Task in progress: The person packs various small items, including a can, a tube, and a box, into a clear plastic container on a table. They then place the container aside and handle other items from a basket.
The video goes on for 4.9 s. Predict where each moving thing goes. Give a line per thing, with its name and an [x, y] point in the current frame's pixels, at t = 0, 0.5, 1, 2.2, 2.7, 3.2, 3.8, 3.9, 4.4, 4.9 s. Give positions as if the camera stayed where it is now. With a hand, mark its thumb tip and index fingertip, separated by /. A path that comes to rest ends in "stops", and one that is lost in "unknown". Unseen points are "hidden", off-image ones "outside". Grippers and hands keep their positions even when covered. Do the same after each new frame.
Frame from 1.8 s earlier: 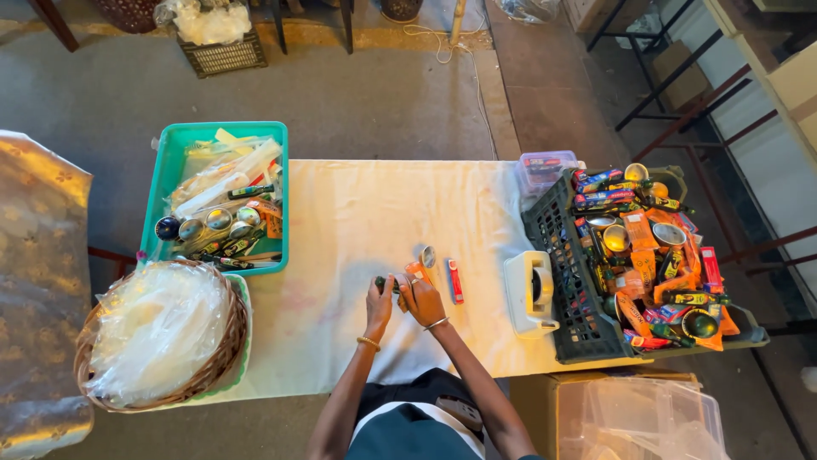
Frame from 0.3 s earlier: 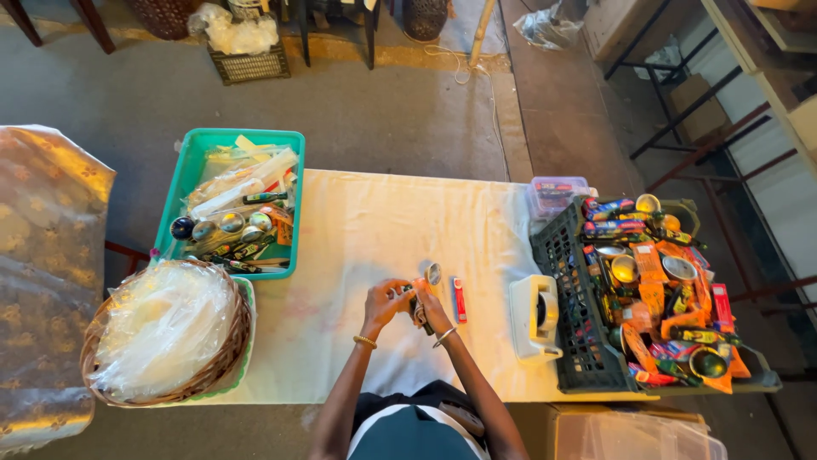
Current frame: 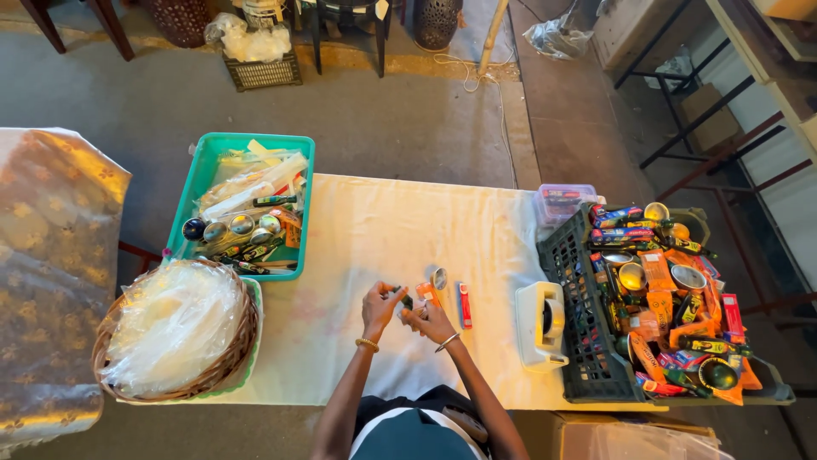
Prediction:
small dark green bottle: [401, 296] [403, 300] [408, 301] [413, 306] [431, 309] [452, 300] [397, 287] [392, 291] [406, 302] [422, 315]
small brownish wiping cloth: [415, 317] [416, 310] [411, 321] [416, 323] [440, 306] [459, 300] [420, 306] [423, 295] [430, 320] [441, 316]
left hand: [406, 289]/[395, 291] [408, 290]/[399, 291] [412, 293]/[407, 289] [405, 292]/[406, 297] [438, 277]/[413, 241] [505, 236]/[493, 198] [406, 289]/[414, 291] [391, 287]/[403, 290] [430, 318]/[421, 324] [424, 320]/[421, 309]
right hand: [404, 310]/[411, 317] [400, 313]/[413, 306] [398, 320]/[409, 309] [415, 316]/[421, 323] [430, 309]/[442, 301] [448, 297]/[458, 293] [432, 313]/[428, 296] [427, 315]/[432, 290] [437, 310]/[437, 310] [445, 301]/[445, 308]

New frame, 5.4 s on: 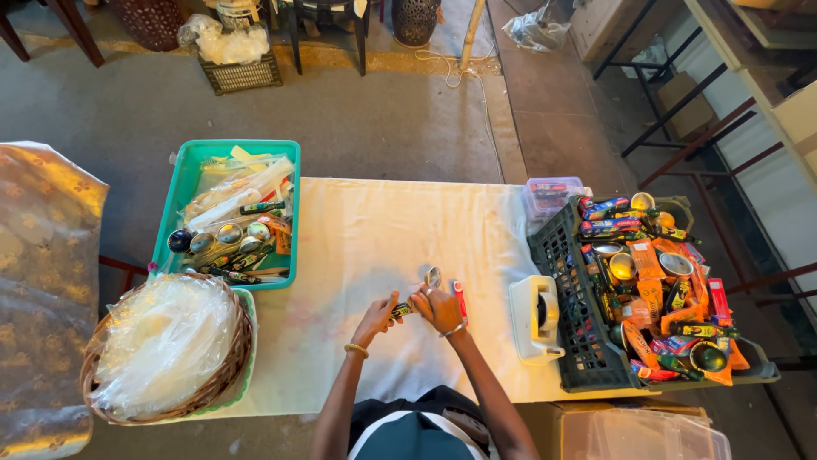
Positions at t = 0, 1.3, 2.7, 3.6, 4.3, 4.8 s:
small dark green bottle: [402, 309] [404, 300] [385, 276] hidden [391, 309] [400, 297]
small brownish wiping cloth: [416, 295] hidden [408, 289] [396, 294] [395, 287] [411, 278]
left hand: [396, 291]/[401, 305] [407, 290]/[404, 286] [382, 286]/[374, 271] [392, 291]/[395, 301] stops
right hand: [415, 294]/[417, 288] [411, 278]/[414, 286] [404, 279]/[407, 275] [399, 286]/[396, 281] [405, 283]/[406, 280] [419, 270]/[417, 271]

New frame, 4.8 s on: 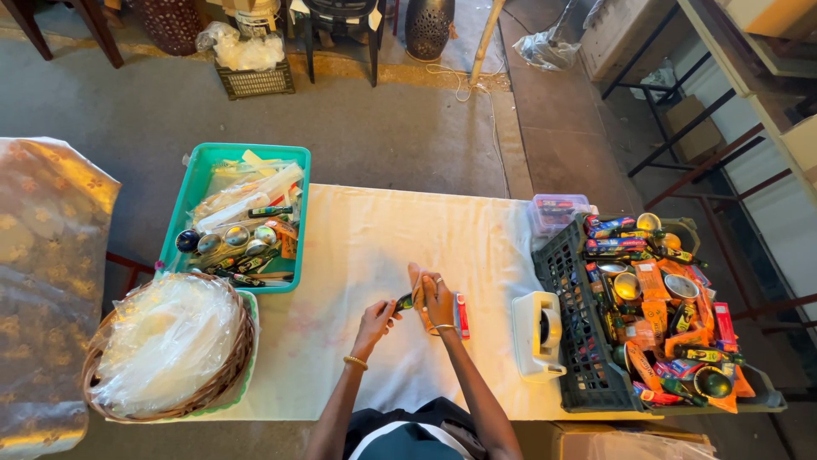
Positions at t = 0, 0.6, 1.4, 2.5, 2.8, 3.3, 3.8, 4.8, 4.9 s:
small dark green bottle: [405, 303] [384, 303] hidden hidden hidden [387, 300] [389, 297] hidden hidden
small brownish wiping cloth: [416, 284] [395, 301] [405, 321] [398, 304] [399, 308] [401, 307] [407, 308] [387, 282] [389, 297]
left hand: [391, 297]/[397, 307] [378, 294]/[384, 305] [398, 300]/[393, 300] [387, 293]/[384, 296] [393, 298]/[392, 293] [381, 294]/[381, 289] [377, 291]/[379, 288] [383, 299]/[394, 302] [391, 304]/[398, 310]
right hand: [425, 277]/[423, 278] [396, 297]/[398, 288] [401, 300]/[398, 314] [392, 311]/[402, 295] [395, 309]/[403, 300] [391, 320]/[405, 304] [398, 301]/[407, 294] [392, 306]/[398, 280] [391, 305]/[390, 284]

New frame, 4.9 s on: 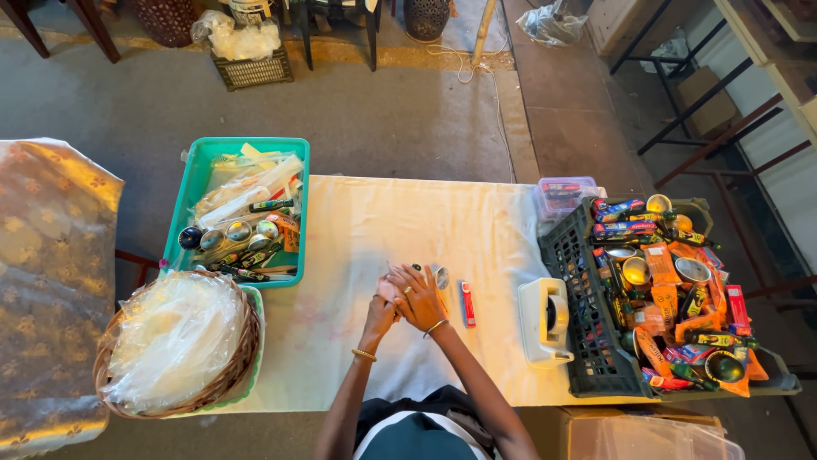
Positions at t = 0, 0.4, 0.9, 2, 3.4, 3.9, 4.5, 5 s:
small dark green bottle: hidden hidden [405, 300] [424, 295] [395, 291] [382, 291] [400, 312] [379, 302]
small brownish wiping cloth: [388, 289] [403, 292] [424, 291] [436, 267] [412, 272] [410, 281] [402, 296] [440, 285]
left hand: [392, 295]/[400, 300] [402, 300]/[403, 295] [408, 300]/[405, 286] [411, 293]/[422, 306] [381, 289]/[377, 281] [381, 286]/[387, 283] [403, 307]/[407, 307] [378, 312]/[379, 301]
right hand: [391, 297]/[389, 276] [407, 288]/[411, 284] [424, 278]/[428, 281] [450, 262]/[438, 264] [416, 277]/[413, 281] [413, 290]/[414, 288] [409, 292]/[412, 284] [440, 285]/[443, 286]

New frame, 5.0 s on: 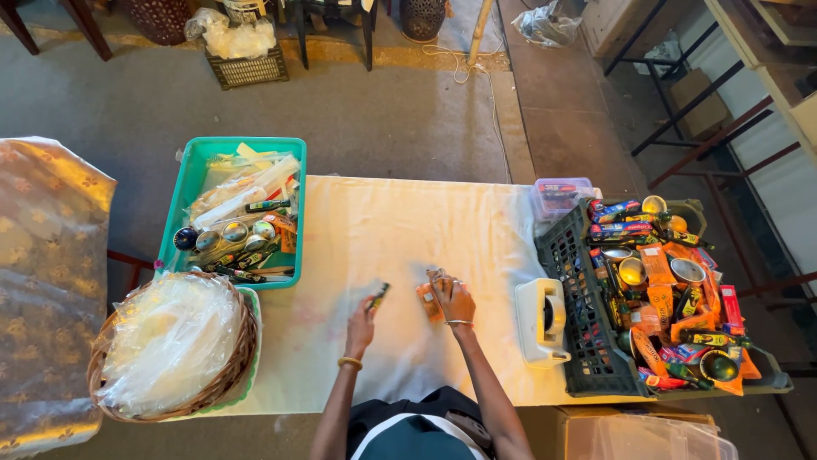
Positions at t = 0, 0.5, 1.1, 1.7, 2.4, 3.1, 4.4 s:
small dark green bottle: [378, 298] [359, 295] stops
orange packet: [428, 302] [427, 300] [401, 283] [368, 261] [394, 297] [398, 284] [372, 292]
small brownish wiping cloth: [438, 281] [423, 306] [383, 266] [380, 288] [401, 279] [407, 259] [405, 351]
left hand: [376, 309]/[377, 297] [385, 309]/[376, 294] [385, 259]/[389, 255] [372, 265]/[378, 262] [395, 270]/[405, 279] [390, 269]/[415, 271] [376, 284]/[376, 283]
right hand: [438, 281]/[441, 283] [416, 310]/[430, 295] [396, 294]/[388, 270] [388, 296]/[379, 280] [406, 285]/[405, 275] [404, 282]/[401, 266] [392, 341]/[400, 327]

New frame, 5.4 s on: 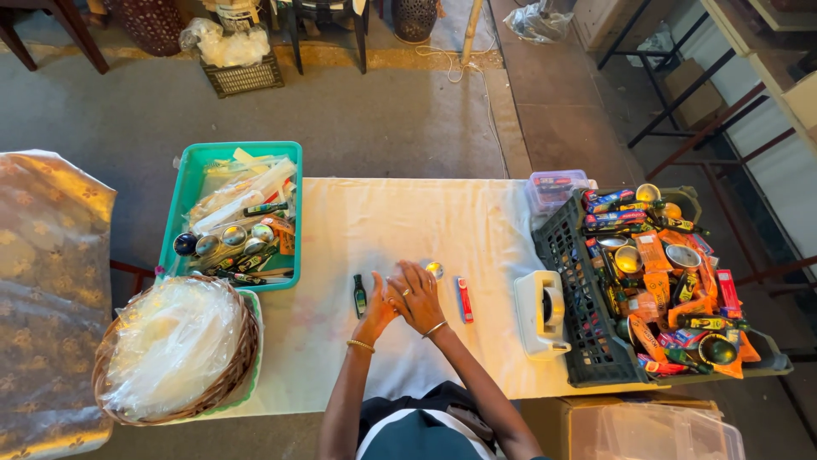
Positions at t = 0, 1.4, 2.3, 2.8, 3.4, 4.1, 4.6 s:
orange packet: hidden [406, 304] [393, 285] [397, 301] [396, 291] [394, 279] [399, 304]
small brownish wiping cloth: [396, 282] [411, 275] [386, 289] [408, 277] [391, 284] [399, 280] [404, 278]
left hand: [370, 273]/[402, 275] [399, 280]/[413, 288] [394, 285]/[386, 274] [385, 275]/[409, 277] [387, 277]/[401, 282] [370, 277]/[392, 279] [382, 273]/[417, 276]
right hand: [390, 298]/[391, 277] [411, 278]/[406, 271] [400, 286]/[398, 267] [403, 282]/[405, 263] [390, 291]/[392, 276] [386, 296]/[383, 276] [404, 281]/[406, 265]

